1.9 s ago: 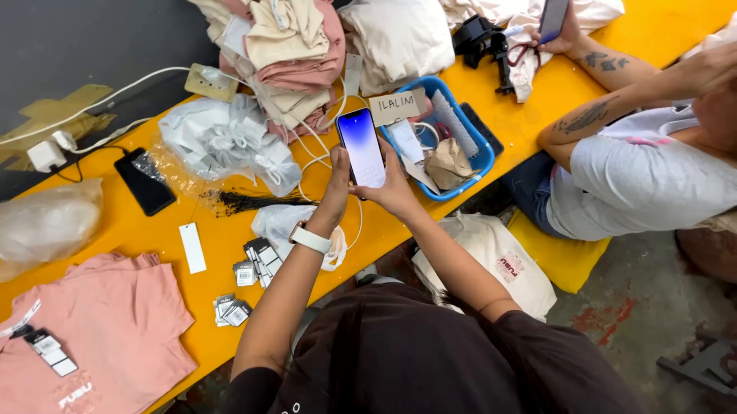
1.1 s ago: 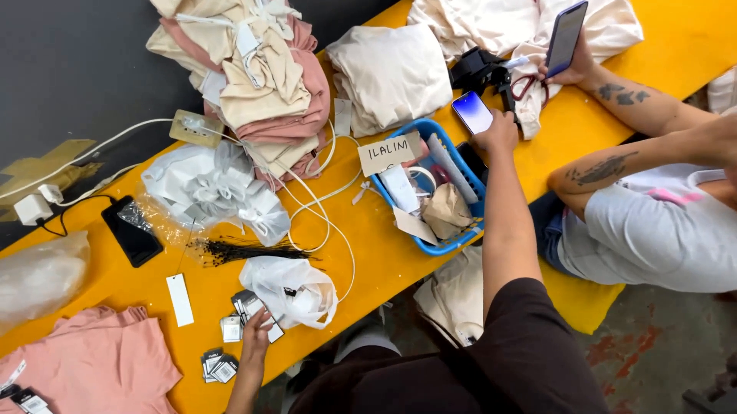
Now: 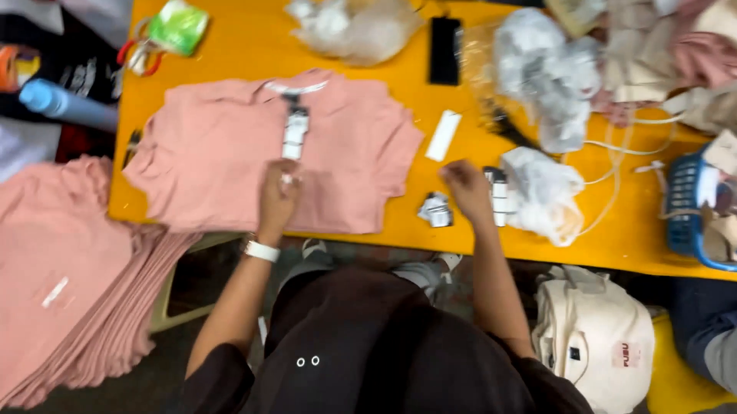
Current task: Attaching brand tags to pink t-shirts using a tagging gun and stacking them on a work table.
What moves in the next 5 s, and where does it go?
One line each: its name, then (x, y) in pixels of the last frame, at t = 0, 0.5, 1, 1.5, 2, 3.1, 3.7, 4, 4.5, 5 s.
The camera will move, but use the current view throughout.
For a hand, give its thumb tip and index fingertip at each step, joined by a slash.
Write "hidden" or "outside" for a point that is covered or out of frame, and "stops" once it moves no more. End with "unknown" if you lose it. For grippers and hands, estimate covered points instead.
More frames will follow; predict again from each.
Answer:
pink t-shirt: (282, 155) (291, 151) (245, 153) outside (218, 190) stops
black and white brand tag: hidden hidden hidden hidden hidden hidden hidden hidden (493, 199) (494, 216)
left hand: (297, 180)/(294, 167) (157, 215)/(147, 206) (21, 311)/outside outside outside (430, 222)/(437, 213) (439, 226)/(448, 214) (440, 206)/(443, 201) (453, 195)/(451, 192) (491, 195)/(488, 193)
right hand: (443, 169)/(445, 167) (384, 217)/(389, 212) (323, 51)/(322, 38) outside (157, 258)/(147, 248) (436, 224)/(450, 218) (454, 225)/(460, 219) (494, 211)/(512, 208) (488, 211)/(503, 210) (493, 223)/(503, 221)

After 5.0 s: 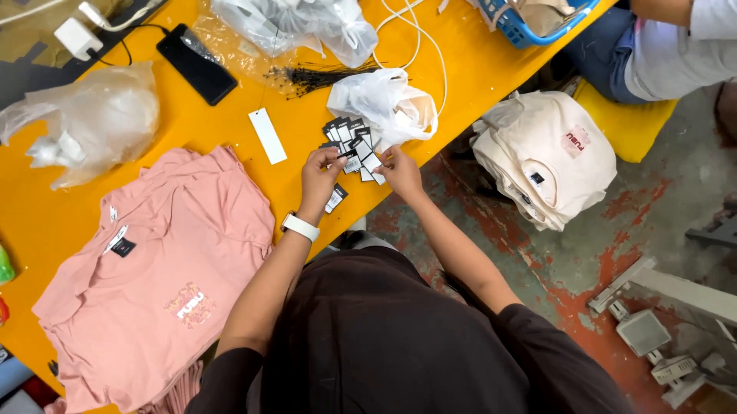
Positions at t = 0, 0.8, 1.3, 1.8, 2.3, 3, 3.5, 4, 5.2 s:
black and white brand tag: (370, 163) (326, 175) (296, 199) (280, 211) (238, 215) (178, 281) (139, 318) (129, 338) hidden
thin black tag string: hidden hidden hidden (387, 11) outside (195, 170) (87, 344) (80, 361) (140, 310)
left hand: (345, 158)/(342, 156) (316, 155)/(310, 144) (276, 186)/(268, 185) (258, 201)/(250, 199) (208, 216)/(198, 215) (130, 294)/(119, 289) (90, 341)/(79, 340) (89, 362)/(83, 366) (135, 324)/(138, 322)
right hand: (374, 169)/(380, 160) (394, 126)/(396, 112) (409, 79)/(409, 67) (387, 15)/(390, 4) outside (213, 163)/(201, 151) (95, 342)/(88, 344) (87, 359)/(90, 366) (147, 306)/(144, 305)

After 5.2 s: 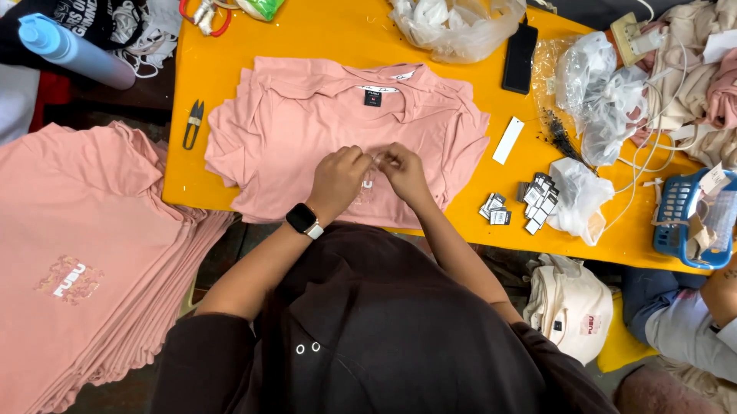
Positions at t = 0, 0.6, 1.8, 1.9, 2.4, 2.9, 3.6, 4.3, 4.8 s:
black and white brand tag: hidden (360, 154) (365, 156) (365, 156) (365, 156) (367, 148) (365, 135) stops
thin black tag string: (375, 158) (389, 98) (384, 108) (383, 107) (381, 106) (371, 104) (368, 94) (368, 95) (376, 101)
left hand: (365, 163)/(368, 164) (360, 129)/(361, 119) (374, 106)/(372, 101) (376, 106)/(375, 101) (384, 111)/(377, 117) (379, 121)/(376, 110) (359, 94)/(366, 93) (364, 94)/(369, 97) (353, 105)/(351, 101)
right hand: (377, 159)/(377, 157) (395, 91)/(399, 88) (384, 103)/(381, 96) (386, 107)/(383, 95) (382, 109)/(385, 81) (362, 82)/(363, 73) (371, 88)/(370, 76) (367, 92)/(370, 90) (423, 100)/(428, 71)

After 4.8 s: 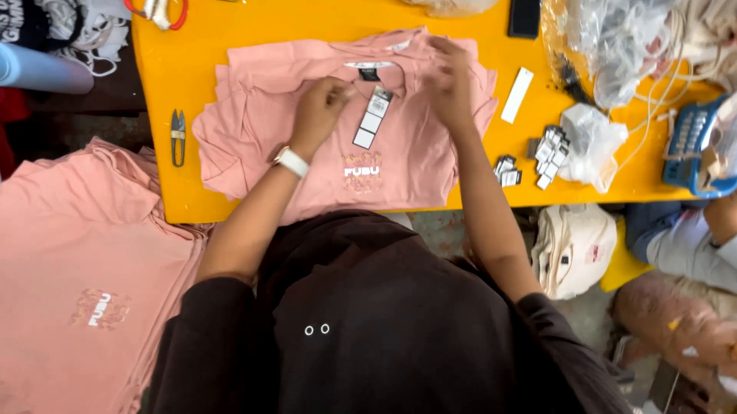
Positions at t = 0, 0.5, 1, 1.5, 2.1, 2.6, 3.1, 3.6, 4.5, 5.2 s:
pink t-shirt: (351, 132) (360, 143) (351, 141) (312, 317) outside (85, 309) (105, 284) (114, 281) stops
black and white brand tag: (372, 117) (372, 117) (374, 115) hidden hidden outside outside hidden hidden hidden
left hand: (353, 92)/(349, 87) (238, 205)/(232, 211) (245, 220)/(242, 224) outside outside (23, 400)/outside (44, 385)/(4, 398) (252, 255)/(247, 241) (449, 156)/(454, 131) (558, 81)/(557, 49)
right hand: (431, 75)/(435, 39) (503, 166)/(503, 172) (455, 183)/(453, 180) (456, 185)/(463, 171) (14, 252)/outside (102, 246)/(81, 233) (90, 213)/(64, 187) (392, 248)/(393, 244) (520, 191)/(537, 184) (556, 183)/(556, 179)

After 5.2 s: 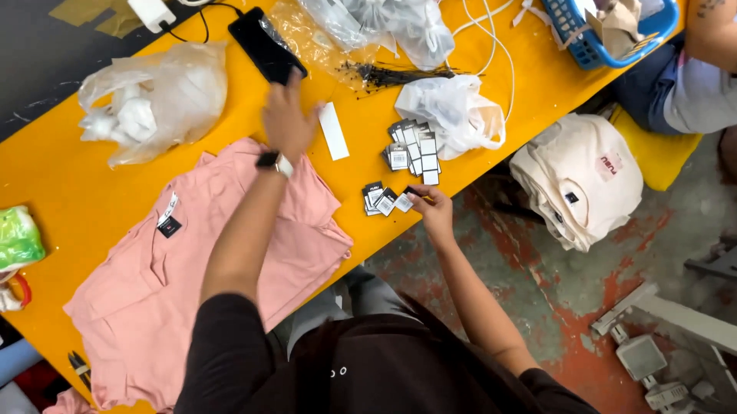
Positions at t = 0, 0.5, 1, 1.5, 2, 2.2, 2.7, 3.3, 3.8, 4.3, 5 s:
black and white brand tag: (428, 159) (432, 163) (441, 175) (365, 197) (340, 190) (335, 191) (324, 237) (225, 300) (169, 338) (162, 315) (149, 299)
thin black tag string: hidden hidden hidden hidden (448, 73) (447, 54) (362, 143) (211, 300) (151, 352) (163, 311) (212, 268)
left hand: (326, 109)/(301, 85) (386, 208)/(382, 204) (386, 199)/(382, 195) (357, 178)/(354, 175) (329, 173)/(316, 157) (325, 177)/(318, 168) (311, 247)/(310, 246) (199, 309)/(190, 308) (157, 360)/(144, 363) (146, 352)/(149, 351) (171, 281)/(174, 280)
right hand: (407, 194)/(408, 187) (426, 150)/(442, 148) (439, 159)/(443, 143) (466, 66)/(464, 62) (451, 73)/(451, 68) (446, 49)/(448, 44) (339, 189)/(333, 184) (212, 297)/(197, 286) (150, 352)/(158, 354) (165, 317)/(153, 307) (191, 247)/(189, 243)

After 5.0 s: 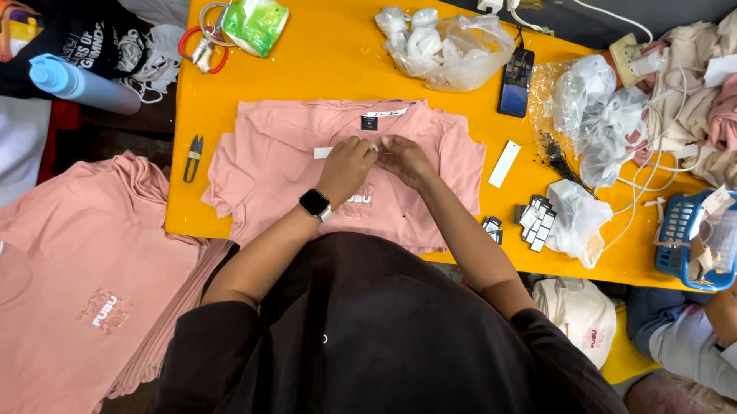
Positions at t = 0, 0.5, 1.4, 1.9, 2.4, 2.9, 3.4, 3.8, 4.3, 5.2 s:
black and white brand tag: (329, 152) (325, 145) (369, 177) (369, 177) (369, 177) (369, 177) (364, 164) (361, 153) stops
thin black tag string: (389, 173) (377, 149) (382, 149) (385, 154) (384, 149) (388, 155) (379, 150) (359, 119) (358, 117) (357, 123)
left hand: (372, 156)/(372, 157) (370, 148)/(370, 150) (363, 133)/(367, 125) (367, 125)/(366, 122) (366, 124)/(368, 121) (372, 144)/(369, 144) (389, 168)/(394, 171) (352, 120)/(355, 116) (351, 120)/(356, 118) (351, 123)/(353, 125)
right hand: (380, 145)/(376, 141) (376, 150)/(375, 138) (387, 129)/(382, 121) (391, 131)/(387, 117) (383, 126)/(379, 113) (379, 135)/(381, 112) (359, 119)/(361, 115) (361, 110)/(359, 102) (364, 109)/(365, 109) (354, 116)/(357, 118)

